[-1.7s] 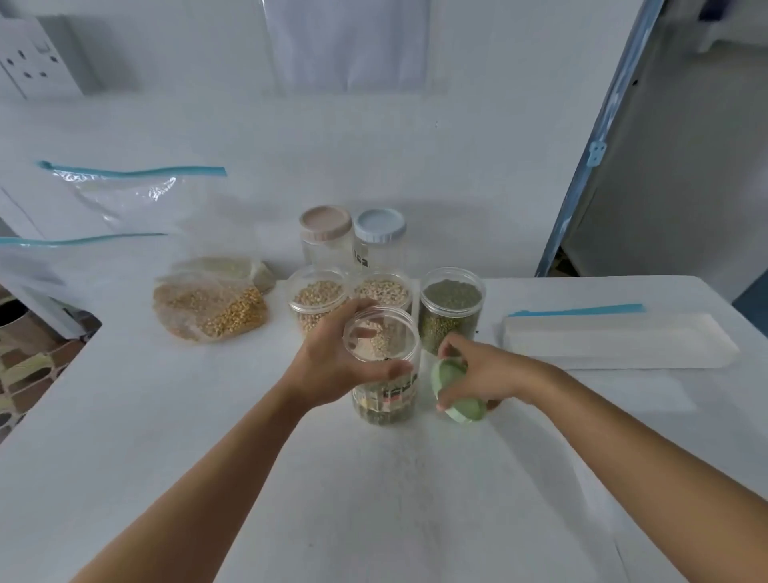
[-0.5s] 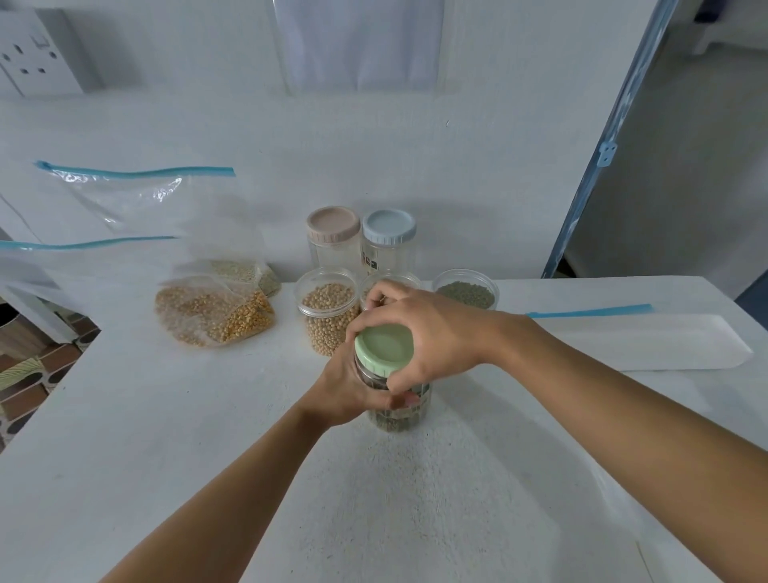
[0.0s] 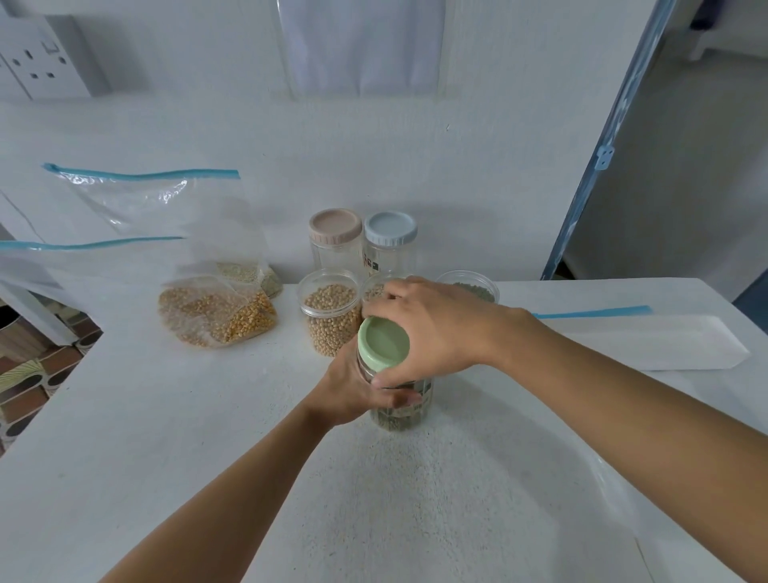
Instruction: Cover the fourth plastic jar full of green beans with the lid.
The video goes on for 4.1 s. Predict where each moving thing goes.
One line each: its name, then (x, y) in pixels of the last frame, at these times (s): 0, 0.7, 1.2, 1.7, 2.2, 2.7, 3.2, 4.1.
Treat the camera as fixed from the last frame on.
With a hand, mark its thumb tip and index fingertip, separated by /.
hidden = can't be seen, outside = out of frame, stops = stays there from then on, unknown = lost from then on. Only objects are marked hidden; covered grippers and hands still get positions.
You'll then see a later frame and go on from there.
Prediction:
left hand: (409, 396)/(404, 337) (411, 394)/(408, 333) (409, 393)/(410, 330) (409, 395)/(408, 340) (424, 385)/(414, 310) (414, 393)/(409, 330) (419, 390)/(414, 318) (416, 394)/(411, 326)
right hand: (370, 378)/(359, 313) (357, 368)/(350, 315) (356, 322)/(420, 311) (354, 366)/(355, 324) (408, 382)/(353, 358) (385, 383)/(358, 326) (442, 356)/(357, 351) (387, 383)/(363, 318)

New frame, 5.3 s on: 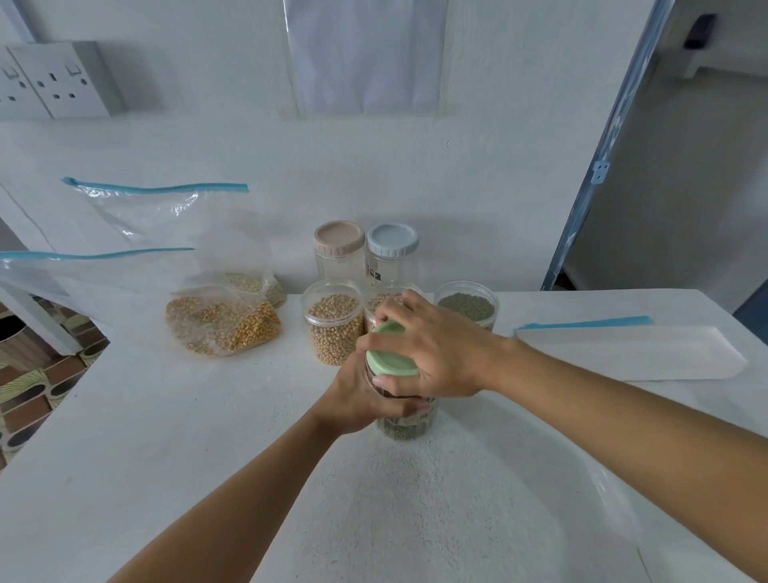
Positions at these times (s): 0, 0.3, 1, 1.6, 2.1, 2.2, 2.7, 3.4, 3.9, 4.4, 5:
clear labelled jar of green beans: (403, 416) (404, 422) (409, 406) (506, 207) (483, 228) (477, 242) (464, 265) (455, 272) stops
green jar lid: (394, 353) (389, 355) (407, 351) (496, 151) (478, 194) (473, 211) (460, 242) stops
empty clear labelled jar: (391, 269) (391, 269) (391, 269) (391, 269) (391, 269) (391, 269) (391, 269) (393, 266) (390, 247) (358, 299) (373, 401)
pale blue jar lid: (392, 238) (392, 238) (392, 238) (392, 238) (392, 238) (392, 238) (392, 238) (393, 238) (395, 205) (362, 230) (370, 358)
left hand: (420, 400)/(424, 341) (416, 404)/(408, 357) (397, 334)/(402, 330) (478, 159)/(479, 177) (464, 191)/(465, 196) (461, 208)/(461, 211) (447, 239)/(445, 236) (362, 223)/(363, 218) (367, 210)/(372, 209) (328, 284)/(345, 237) (404, 412)/(383, 341)
right hand: (373, 377)/(358, 344) (364, 366)/(363, 332) (425, 329)/(406, 333) (525, 139)/(523, 161) (496, 186)/(488, 197) (490, 200)/(476, 208) (473, 233)/(461, 247) (387, 250)/(383, 208) (376, 226)/(393, 202) (337, 261)/(362, 232) (334, 350)/(362, 325)

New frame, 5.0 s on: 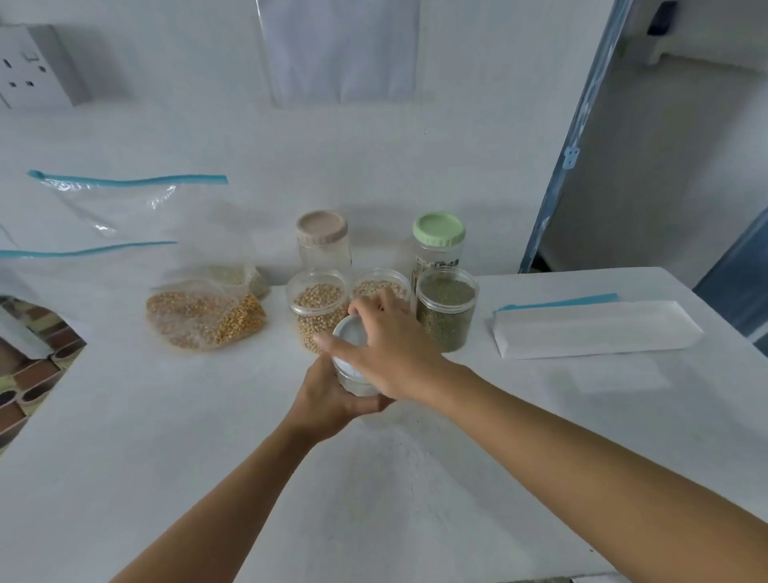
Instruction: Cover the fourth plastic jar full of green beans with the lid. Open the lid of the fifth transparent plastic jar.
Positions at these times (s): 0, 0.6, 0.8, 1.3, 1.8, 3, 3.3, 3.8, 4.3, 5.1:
empty clear labelled jar: (362, 385) (367, 400) (367, 398) (370, 398) (369, 401) (382, 377) (391, 381) (383, 378) stops
pale blue jar lid: (358, 344) (358, 352) (358, 349) (357, 348) (356, 348) (447, 399) (448, 402) (450, 413) stops
zip bag of soybeans: (196, 310) (196, 310) (196, 310) (196, 310) (196, 310) (196, 310) (196, 310) (196, 310) (174, 305) (196, 298)
left hand: (392, 394)/(369, 327) (385, 398)/(374, 348) (388, 399)/(379, 351) (394, 396)/(379, 340) (390, 401)/(375, 348) (403, 409)/(378, 346) (412, 410)/(391, 346) (269, 324)/(272, 308) outside (17, 222)/(31, 225)
right hand: (322, 338)/(348, 313) (331, 377)/(326, 342) (326, 357)/(325, 324) (325, 353)/(337, 311) (331, 376)/(326, 327) (450, 377)/(442, 368) (453, 379)/(442, 373) (359, 275)/(352, 280) (102, 259)/(102, 251) (157, 219)/(156, 221)

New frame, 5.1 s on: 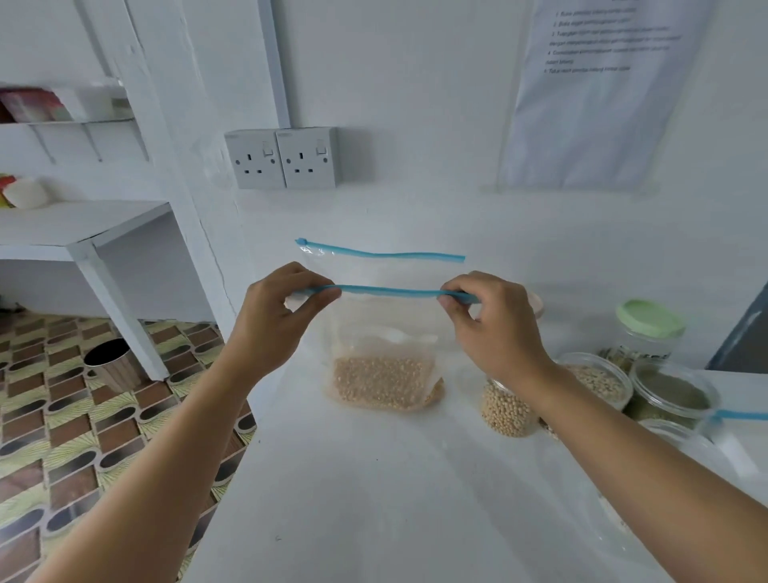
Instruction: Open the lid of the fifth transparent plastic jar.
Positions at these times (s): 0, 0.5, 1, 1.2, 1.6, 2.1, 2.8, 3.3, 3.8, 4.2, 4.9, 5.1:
zip bag of soybeans: (384, 358) (435, 430) (444, 474) (437, 472) (441, 470) (441, 468) (446, 467) (443, 473) (460, 461) (502, 493) (504, 504) (504, 479)
left hand: (335, 291)/(334, 292) (372, 310)/(374, 303) (389, 359)/(369, 346) (367, 356)/(372, 350) (370, 345)/(359, 342) (343, 337)/(348, 346) (366, 336)/(365, 343) (433, 359)/(428, 372) (493, 347)/(477, 366) (536, 388)/(538, 411) (575, 437)/(558, 460) (479, 400)/(473, 433)
right hand: (443, 297)/(442, 298) (515, 313)/(504, 317) (537, 345)/(538, 358) (523, 358)/(508, 357) (374, 319)/(371, 336) (430, 328)/(436, 337) (580, 309)/(570, 323) (530, 336)/(544, 345) (491, 261)/(498, 275) (507, 296)/(526, 267) (540, 391)/(546, 426) (575, 375)/(602, 411)

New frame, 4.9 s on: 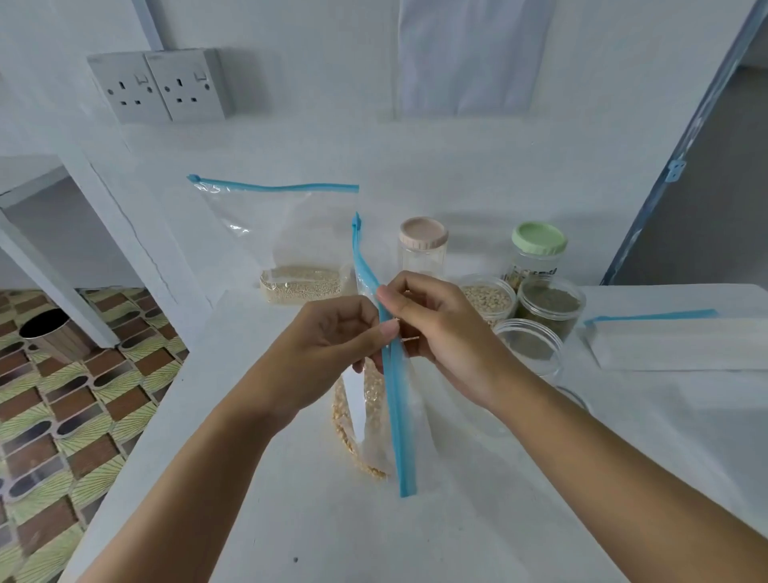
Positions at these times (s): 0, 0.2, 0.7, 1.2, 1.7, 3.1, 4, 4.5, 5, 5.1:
zip bag of soybeans: (376, 397) (377, 377) (373, 373) (375, 375) (383, 359) (332, 342) (339, 330) (343, 333) stops
left hand: (398, 323)/(391, 346) (323, 302)/(308, 327) (334, 298)/(313, 339) (327, 261)/(334, 288) (357, 279)/(363, 296) (273, 363)/(270, 347) (262, 305)/(262, 307) (225, 335)/(226, 336) (216, 321)/(229, 323) (223, 340)/(240, 341)
right hand: (380, 291)/(387, 321) (418, 277)/(433, 304) (405, 286)/(373, 283) (369, 245)/(385, 251) (381, 224)/(390, 237) (362, 223)/(361, 231) (394, 205)/(392, 211) (395, 209)/(393, 220) (413, 217)/(409, 229) (413, 220)/(412, 231)

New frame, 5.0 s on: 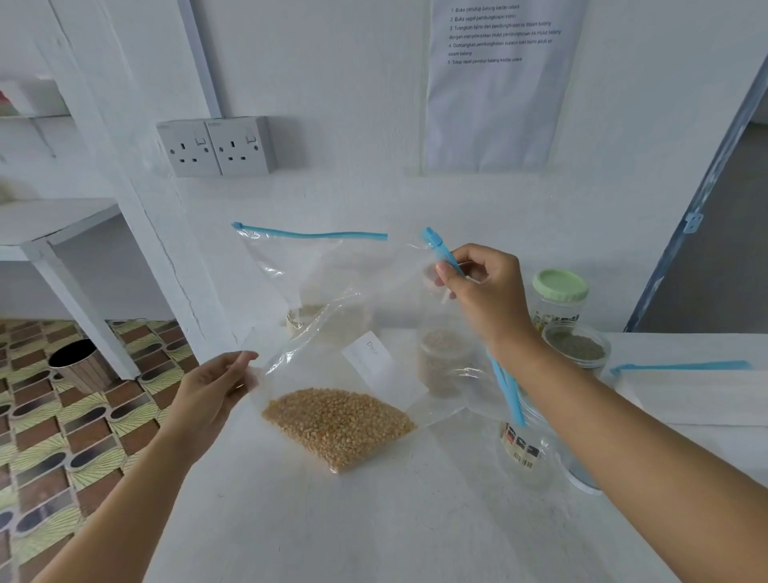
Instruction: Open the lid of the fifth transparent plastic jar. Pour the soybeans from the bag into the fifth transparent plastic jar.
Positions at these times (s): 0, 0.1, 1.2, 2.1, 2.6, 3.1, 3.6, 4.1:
zip bag of soybeans: (372, 376) (371, 377) (379, 295) (434, 283) (457, 279) (464, 275) (472, 263) (470, 268)
left hand: (251, 359)/(262, 361) (258, 378)/(271, 379) (248, 229)/(243, 232) (278, 183)/(291, 184) (310, 157)/(322, 161) (323, 135)/(337, 140) (336, 102)/(352, 108) (335, 102)/(351, 108)
right hand: (442, 266)/(439, 277) (442, 269)/(441, 279) (510, 180)/(513, 197) (621, 173)/(610, 210) (645, 196)/(633, 229) (664, 206)/(650, 235) (681, 205)/(671, 235) (672, 220)/(671, 251)

